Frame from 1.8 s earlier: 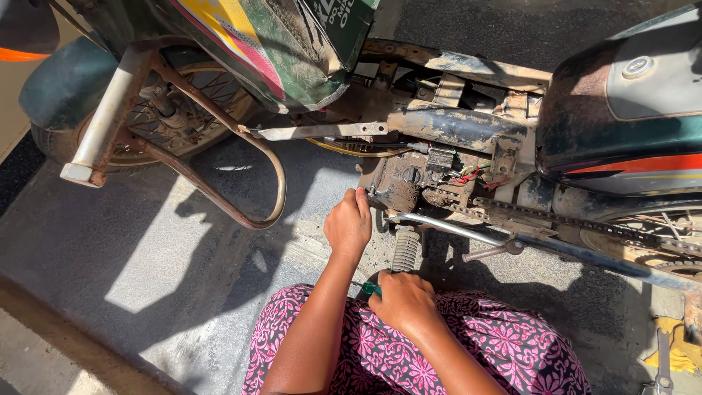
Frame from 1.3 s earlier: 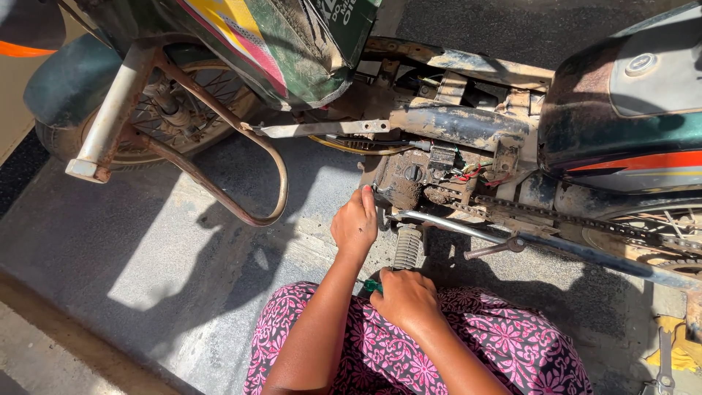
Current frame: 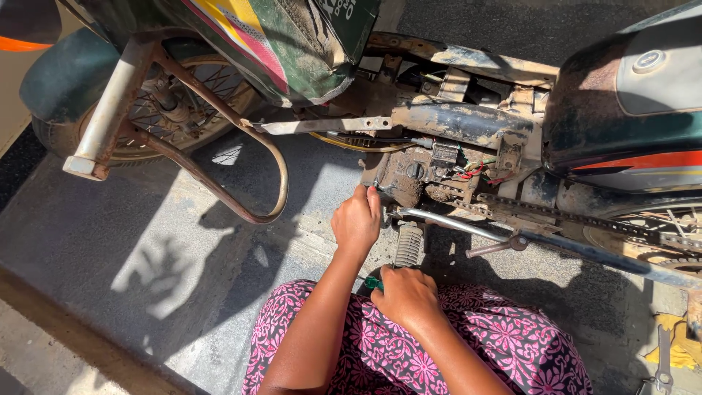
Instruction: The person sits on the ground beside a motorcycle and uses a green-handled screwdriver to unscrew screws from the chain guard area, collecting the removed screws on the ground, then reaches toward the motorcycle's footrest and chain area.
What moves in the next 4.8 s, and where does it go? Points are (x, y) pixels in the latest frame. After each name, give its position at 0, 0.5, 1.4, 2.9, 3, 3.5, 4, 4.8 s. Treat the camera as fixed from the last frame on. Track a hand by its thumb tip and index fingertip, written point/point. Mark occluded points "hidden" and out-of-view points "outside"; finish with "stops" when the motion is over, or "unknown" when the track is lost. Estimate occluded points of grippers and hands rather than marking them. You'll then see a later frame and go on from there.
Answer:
green-handled screwdriver: (372, 283) (370, 281) (371, 282) (370, 283) (370, 283) (371, 286) (393, 283) (417, 260)
long dark screw: (373, 187) (371, 185) (374, 189) (372, 193) (371, 199) (347, 235) (263, 266) (262, 311)
left hand: (372, 188)/(367, 200) (372, 187)/(368, 200) (379, 186)/(370, 200) (367, 198)/(366, 213) (364, 203)/(364, 218) (342, 226)/(340, 236) (263, 254)/(267, 259) (257, 318)/(264, 325)
right hand: (375, 292)/(389, 282) (374, 290)/(386, 280) (375, 292)/(388, 280) (374, 291)/(389, 283) (375, 292)/(389, 282) (376, 294)/(390, 282) (397, 295)/(413, 275) (424, 276)/(439, 261)

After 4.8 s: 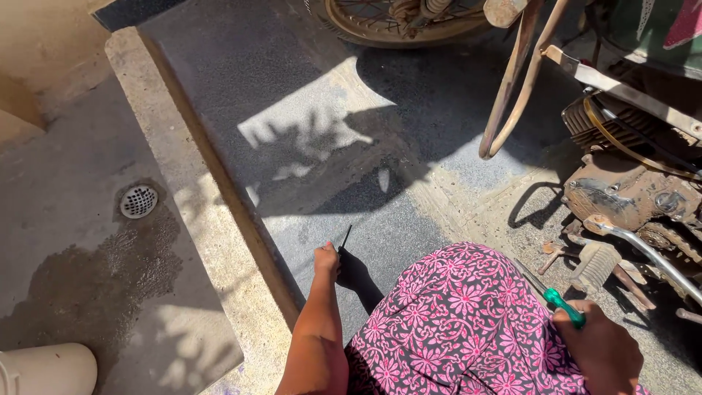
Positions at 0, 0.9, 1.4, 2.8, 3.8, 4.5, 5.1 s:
green-handled screwdriver: (552, 296) (599, 265) (545, 236) (528, 228) (521, 235) (529, 229) (528, 228)
left hand: (331, 239)/(330, 249) (558, 225)/(553, 230) (545, 223)/(536, 225) (543, 230)/(525, 223) (540, 231)/(525, 231) (535, 238)/(518, 215) (539, 239)/(513, 195)
right hand: (555, 316)/(575, 312) (619, 292)/(589, 296) (549, 255)/(538, 254) (512, 252)/(514, 244) (518, 250)/(501, 247) (507, 249)/(506, 248) (505, 252)/(505, 244)

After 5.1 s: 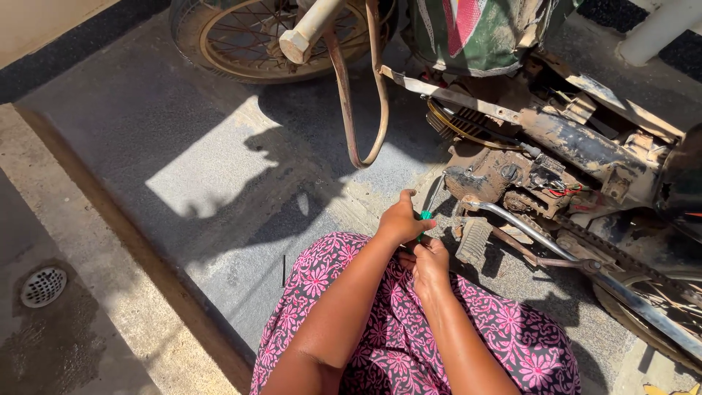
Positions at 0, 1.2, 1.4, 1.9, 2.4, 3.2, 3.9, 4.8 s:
left hand: (435, 223)/(409, 191) (429, 214)/(408, 192) (430, 217)/(408, 191) (428, 212)/(410, 193) (425, 213)/(413, 195) (429, 218)/(422, 193) (426, 213)/(411, 188) (421, 205)/(411, 192)

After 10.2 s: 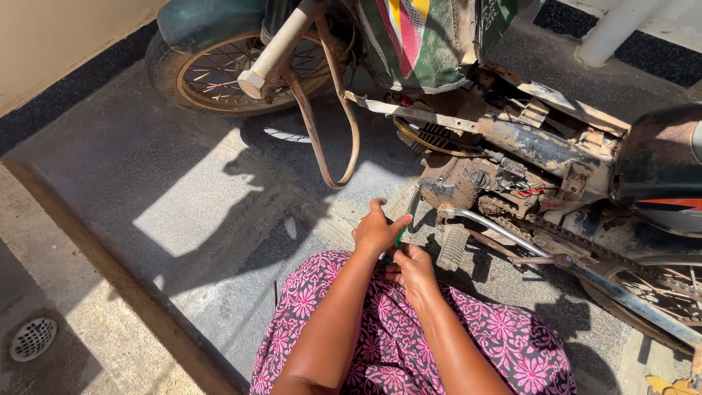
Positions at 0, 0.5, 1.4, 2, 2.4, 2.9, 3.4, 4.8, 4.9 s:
left hand: (408, 216)/(382, 202) (412, 224)/(385, 206) (403, 224)/(386, 208) (401, 220)/(390, 208) (404, 222)/(386, 205) (404, 222)/(386, 207) (398, 216)/(391, 208) (407, 230)/(381, 205) (404, 227)/(382, 207)

